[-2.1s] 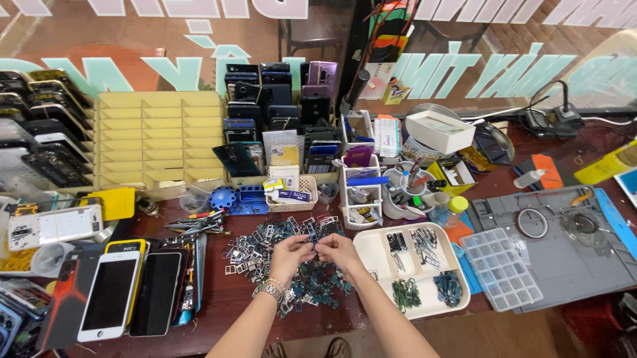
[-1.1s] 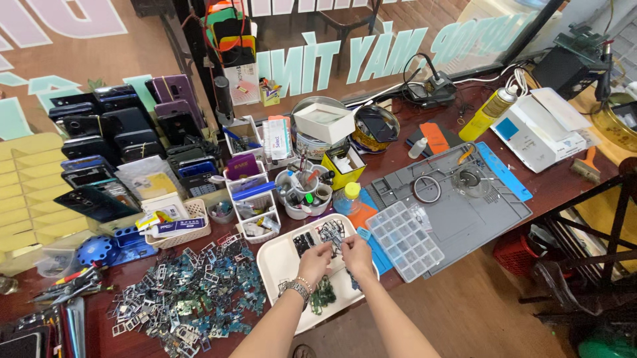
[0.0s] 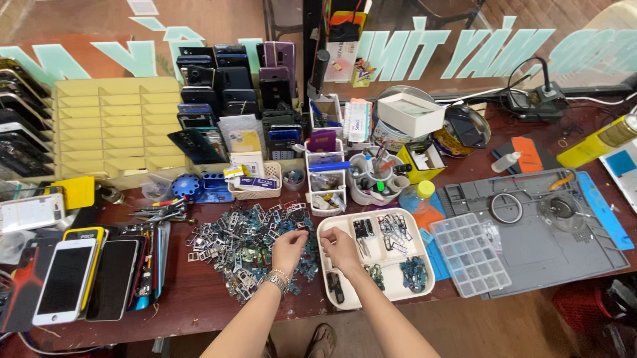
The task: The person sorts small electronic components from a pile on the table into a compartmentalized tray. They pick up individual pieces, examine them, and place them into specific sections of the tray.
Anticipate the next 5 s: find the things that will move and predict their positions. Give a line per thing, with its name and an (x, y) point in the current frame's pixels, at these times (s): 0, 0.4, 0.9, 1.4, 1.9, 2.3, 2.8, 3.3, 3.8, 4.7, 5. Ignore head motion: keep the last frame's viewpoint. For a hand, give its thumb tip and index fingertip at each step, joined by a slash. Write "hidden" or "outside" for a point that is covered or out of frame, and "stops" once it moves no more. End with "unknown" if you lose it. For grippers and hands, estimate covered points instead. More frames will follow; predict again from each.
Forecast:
small blue circuit board: hidden hidden hidden (305, 241) (299, 237) (306, 237) (362, 260) (416, 262) hidden hidden hidden
left hand: (305, 236)/(307, 235) (270, 242)/(271, 240) (271, 236)/(274, 234) (284, 243)/(282, 232) (294, 239)/(292, 232) (302, 243)/(302, 237) (357, 261)/(358, 259) (391, 269)/(389, 268) (380, 249)/(380, 251) (266, 236)/(267, 235) (266, 237)/(267, 235)
right hand: (323, 240)/(323, 238) (298, 243)/(300, 235) (296, 237)/(297, 226) (304, 237)/(308, 236) (305, 241)/(307, 240) (310, 243)/(311, 241) (365, 266)/(365, 263) (414, 271)/(422, 263) (389, 245)/(392, 244) (282, 244)/(288, 239) (283, 242)/(289, 240)

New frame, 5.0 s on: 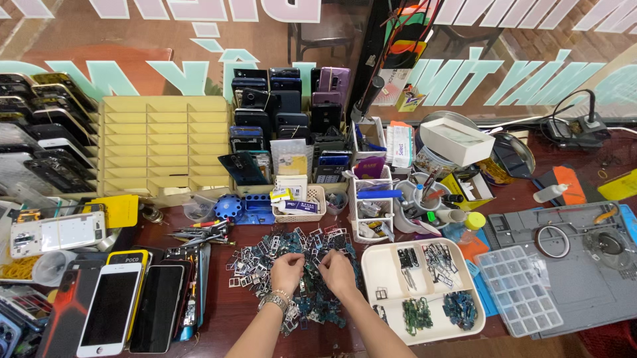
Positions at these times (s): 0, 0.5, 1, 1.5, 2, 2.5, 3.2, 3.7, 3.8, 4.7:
silver SIM tray: hidden (298, 266) (301, 258) (346, 260) (423, 266) hidden hidden hidden hidden hidden
left hand: (302, 260)/(303, 258) (297, 262)/(298, 261) (298, 260)/(299, 257) (345, 260)/(345, 258) (415, 272)/(413, 267) (408, 267)/(408, 263) (312, 260)/(311, 259) (307, 261)/(306, 258) (307, 261)/(307, 258) (295, 257)/(296, 254)
right hand: (321, 266)/(326, 265) (310, 260)/(322, 257) (310, 259)/(308, 255) (349, 263)/(347, 260) (426, 275)/(427, 270) (419, 261)/(419, 256) (342, 266)/(343, 261) (326, 267)/(328, 256) (328, 267)/(331, 258) (323, 266)/(325, 254)

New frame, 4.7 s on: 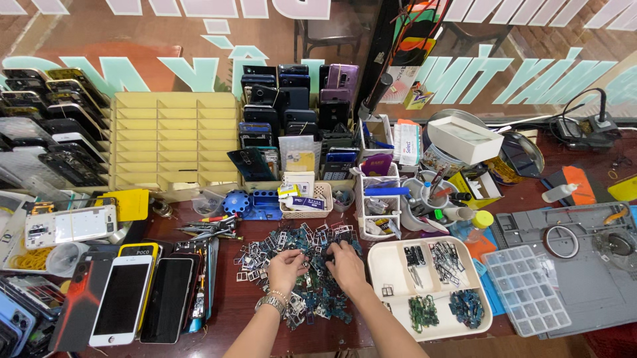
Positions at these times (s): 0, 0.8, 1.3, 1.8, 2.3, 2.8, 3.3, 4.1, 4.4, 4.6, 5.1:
small dark circuit board: (304, 261) (313, 259) (306, 262) (296, 261) (300, 259) (289, 260) (302, 256) (304, 260) (312, 262) (316, 264) (307, 267)
left hand: (301, 255)/(301, 252) (312, 257)/(312, 252) (303, 259)/(305, 254) (292, 260)/(294, 255) (297, 257)/(300, 252) (286, 259)/(287, 255) (298, 254)/(299, 250) (301, 258)/(303, 254) (311, 260)/(312, 257) (314, 262)/(315, 258) (305, 265)/(306, 259)
right hand: (329, 265)/(331, 253) (339, 262)/(339, 256) (333, 267)/(336, 256) (314, 256)/(319, 250) (316, 258)/(318, 247) (325, 251)/(327, 245) (328, 253)/(329, 246) (339, 246)/(342, 243) (339, 271)/(343, 261) (335, 276)/(340, 260) (326, 273)/(330, 261)

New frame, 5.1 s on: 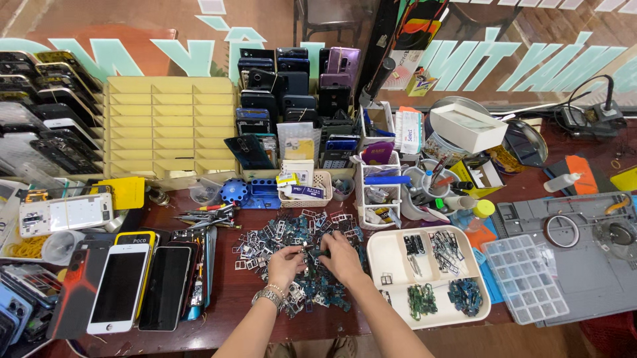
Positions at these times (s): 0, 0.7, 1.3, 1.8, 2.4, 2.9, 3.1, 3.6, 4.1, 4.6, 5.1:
small dark circuit board: (304, 256) (386, 268) (383, 291) (381, 297) stops
small blue circuit board: hidden (398, 270) (397, 285) (406, 282) (475, 288) hidden hidden hidden hidden hidden hidden
left hand: (302, 254)/(303, 248) (384, 271)/(386, 267) (380, 285)/(380, 283) (394, 282)/(388, 282) (439, 301)/(441, 284) (391, 266)/(398, 260) (353, 251)/(358, 247) (276, 252)/(276, 249) (278, 268)/(272, 268) (287, 263)/(286, 264) (299, 265)/(298, 264)
right hand: (323, 261)/(327, 249) (401, 278)/(400, 274) (396, 296)/(398, 294) (399, 286)/(401, 286) (473, 299)/(479, 285) (411, 268)/(414, 261) (379, 266)/(382, 258) (308, 273)/(308, 264) (285, 272)/(295, 268) (296, 261)/(297, 260) (305, 261)/(306, 260)

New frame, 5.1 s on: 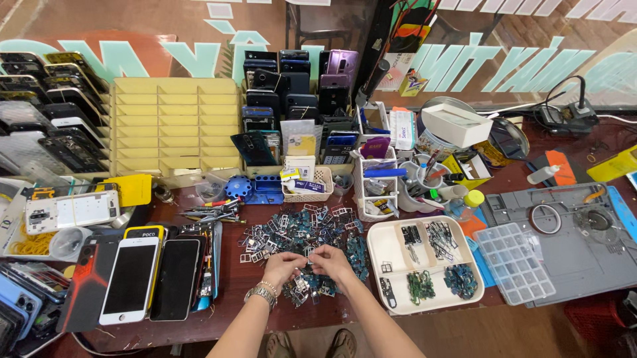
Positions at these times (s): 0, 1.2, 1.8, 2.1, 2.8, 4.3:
silver SIM tray: (308, 258) (390, 242) (430, 236) hidden hidden hidden
dark SIM tray: hidden hidden hidden hidden (325, 253) (395, 240)
left hand: (305, 260)/(305, 260) (388, 247)/(387, 247) (424, 245)/(422, 241) (341, 236)/(338, 238) (320, 255)/(315, 255) (383, 247)/(384, 245)
right hand: (311, 256)/(312, 256) (394, 246)/(392, 244) (431, 243)/(437, 233) (366, 243)/(366, 239) (330, 253)/(334, 251) (396, 245)/(397, 245)

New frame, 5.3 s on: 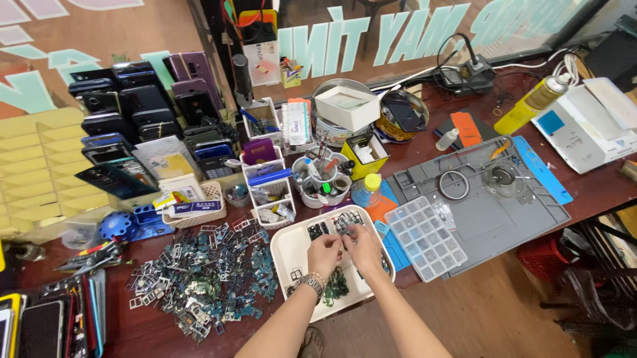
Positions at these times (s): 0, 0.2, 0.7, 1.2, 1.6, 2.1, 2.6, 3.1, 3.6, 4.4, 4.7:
small green circuit board: hidden hidden hidden hidden hidden (206, 281) (221, 263) (214, 265) (252, 257) (329, 279) hidden
small green circuit board: hidden hidden hidden hidden hidden hidden hidden (241, 260) (262, 256) (343, 282) hidden
left hand: (339, 240)/(340, 241) (312, 239)/(314, 240) (219, 262)/(219, 262) (206, 298)/(202, 287) (203, 296)/(200, 290) (204, 287)/(204, 280) (224, 268)/(221, 265) (219, 265)/(218, 264) (254, 260)/(257, 255) (328, 290)/(324, 275) (318, 279)/(315, 273)
right hand: (347, 237)/(352, 229) (318, 236)/(319, 229) (242, 270)/(244, 265) (217, 293)/(212, 277) (216, 294)/(212, 276) (228, 273)/(236, 263) (234, 262)/(237, 258) (240, 261)/(244, 255) (266, 258)/(265, 257) (347, 289)/(350, 282) (327, 274)/(331, 271)

